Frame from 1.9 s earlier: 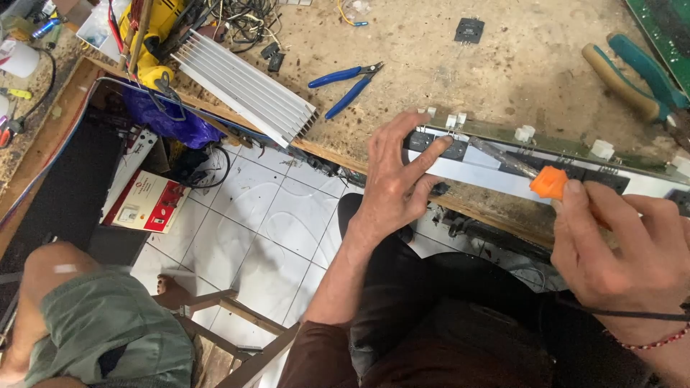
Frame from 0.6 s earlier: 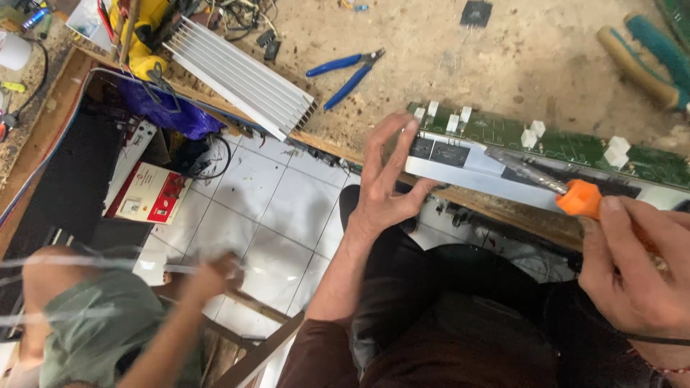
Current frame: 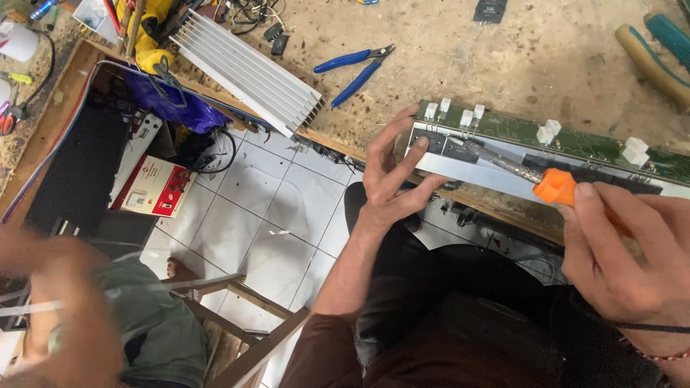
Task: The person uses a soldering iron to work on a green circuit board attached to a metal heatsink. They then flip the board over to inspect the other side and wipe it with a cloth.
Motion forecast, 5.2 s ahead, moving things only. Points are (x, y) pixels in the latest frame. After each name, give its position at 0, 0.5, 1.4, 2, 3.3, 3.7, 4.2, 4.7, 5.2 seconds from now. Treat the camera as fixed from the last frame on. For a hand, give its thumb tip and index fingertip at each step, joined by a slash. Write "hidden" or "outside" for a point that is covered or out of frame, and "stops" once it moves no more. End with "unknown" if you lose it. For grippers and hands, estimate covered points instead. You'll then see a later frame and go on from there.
orange-handled soldering iron: (555, 186) (537, 175) (527, 178) (526, 178) (532, 185) stops
right hand: (574, 198)/(576, 194) (557, 194)/(559, 181) (549, 196)/(543, 193) (547, 196)/(543, 194) (558, 193)/(550, 214) (555, 190)/(549, 204) (550, 197)/(547, 204) (553, 192)/(549, 206) (557, 192)/(547, 204)

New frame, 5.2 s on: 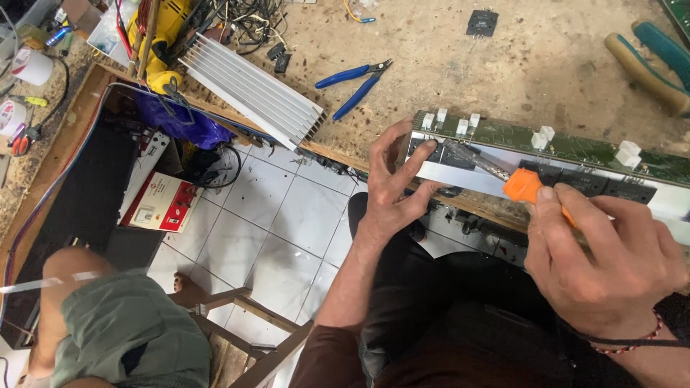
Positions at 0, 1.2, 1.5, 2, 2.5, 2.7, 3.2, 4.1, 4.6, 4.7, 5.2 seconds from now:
orange-handled soldering iron: (523, 185) (558, 192) (543, 196) (539, 193) (568, 202) (577, 203) (570, 200) (564, 196) (598, 202) (604, 203) (636, 208)
green circuit board with metal heatsink: (564, 165) (551, 168) (551, 166) (548, 168) (559, 166) (559, 167) (559, 166) (560, 167) (549, 168) (551, 167) (574, 167)
left hand: (440, 177)/(431, 146) (439, 180)/(405, 145) (441, 177)/(408, 141) (439, 179)/(406, 143) (421, 177)/(445, 148) (420, 178)/(445, 148) (420, 174)/(444, 149) (417, 173)/(450, 147) (436, 177)/(434, 163) (435, 173)/(436, 164) (427, 169)/(441, 163)
right hand: (548, 194)/(539, 206) (573, 209)/(584, 200) (555, 220)/(568, 207) (549, 211)/(563, 203) (580, 227)/(595, 217) (593, 223)/(606, 216) (584, 219)/(596, 212) (576, 212)/(587, 208) unknown

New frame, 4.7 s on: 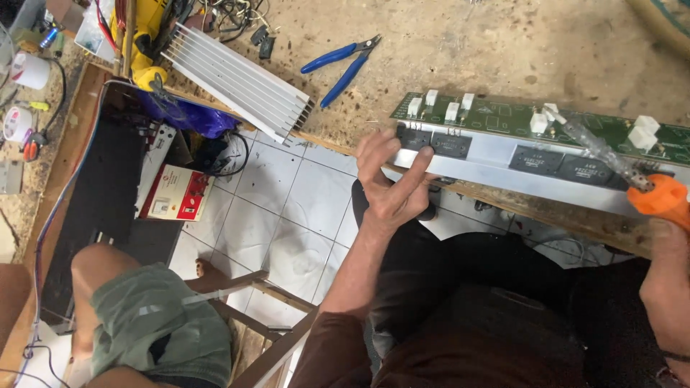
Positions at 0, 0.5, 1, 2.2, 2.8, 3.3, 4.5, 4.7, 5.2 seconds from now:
orange-handled soldering iron: (625, 187) (664, 191) (667, 183) outside outside outside outside outside outside
green circuit board with metal heatsink: (561, 150) (589, 149) (595, 153) (602, 153) (593, 154) (590, 154) (594, 151) (596, 150) (602, 148)
left hand: (430, 161)/(430, 152) (422, 157)/(436, 150) (494, 176)/(490, 152) (510, 178)/(540, 156) (470, 169)/(559, 151) (481, 168)/(550, 160) (494, 165)/(554, 157) (483, 169)/(552, 156) (497, 176)/(541, 162)

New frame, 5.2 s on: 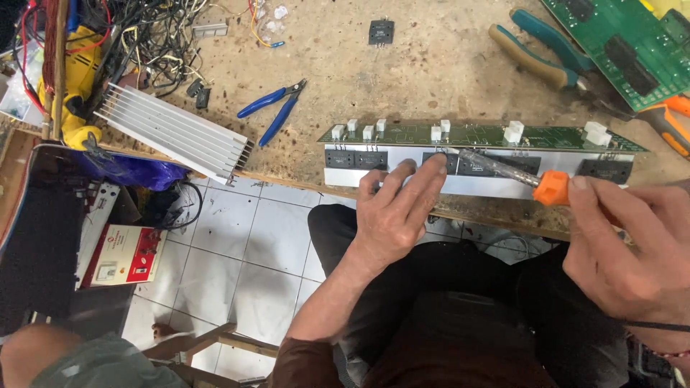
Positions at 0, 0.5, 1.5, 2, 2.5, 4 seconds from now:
orange-handled soldering iron: (552, 189) (552, 191) (550, 203) (552, 192) stops
left hand: (407, 187)/(438, 171) (403, 182)/(440, 172) (407, 188)/(426, 180) (417, 186)/(415, 183) (409, 182)/(421, 178) (397, 200)/(439, 166)
right hand: (579, 194)/(575, 185) (584, 200)/(573, 189) (581, 215)/(573, 201) (581, 198)/(573, 193) (586, 198)/(575, 199) (592, 207)/(576, 198)

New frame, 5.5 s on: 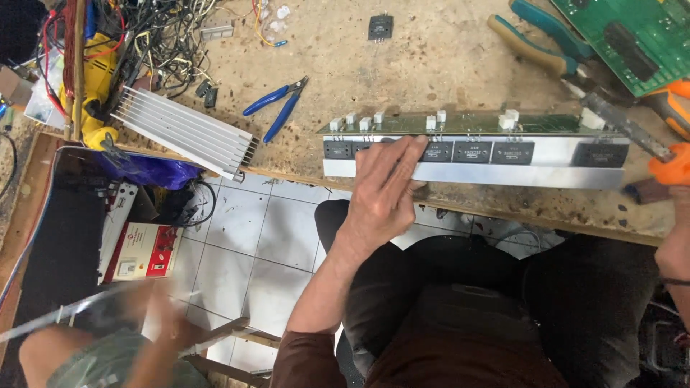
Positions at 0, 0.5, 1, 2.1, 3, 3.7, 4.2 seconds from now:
orange-handled soldering iron: (672, 165) hidden hidden (594, 180) stops
left hand: (406, 171)/(422, 141) (395, 175)/(421, 146) (398, 177)/(435, 157) (434, 177)/(463, 153) (460, 174)/(465, 157) (438, 185)/(475, 145) (433, 183)/(474, 150)

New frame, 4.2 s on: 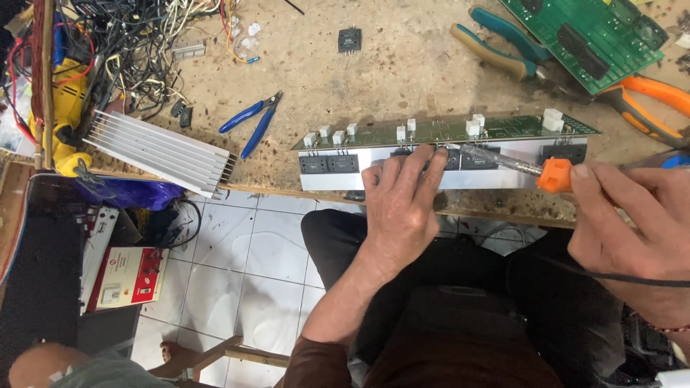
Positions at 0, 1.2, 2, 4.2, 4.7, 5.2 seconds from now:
orange-handled soldering iron: (555, 176) (551, 194) (549, 194) (624, 141) hidden hidden
green circuit board with metal heatsink: (443, 147) (444, 153) (443, 151) (440, 154) (433, 154) (439, 167)
left hand: (405, 188)/(440, 153) (408, 188)/(439, 162) (407, 188)/(439, 160) (409, 188)/(432, 162) (429, 193)/(403, 164) (430, 208)/(382, 182)
right hand: (587, 179)/(576, 177) (581, 207)/(572, 194) (579, 199)/(571, 197) (630, 139)/(627, 99) unknown

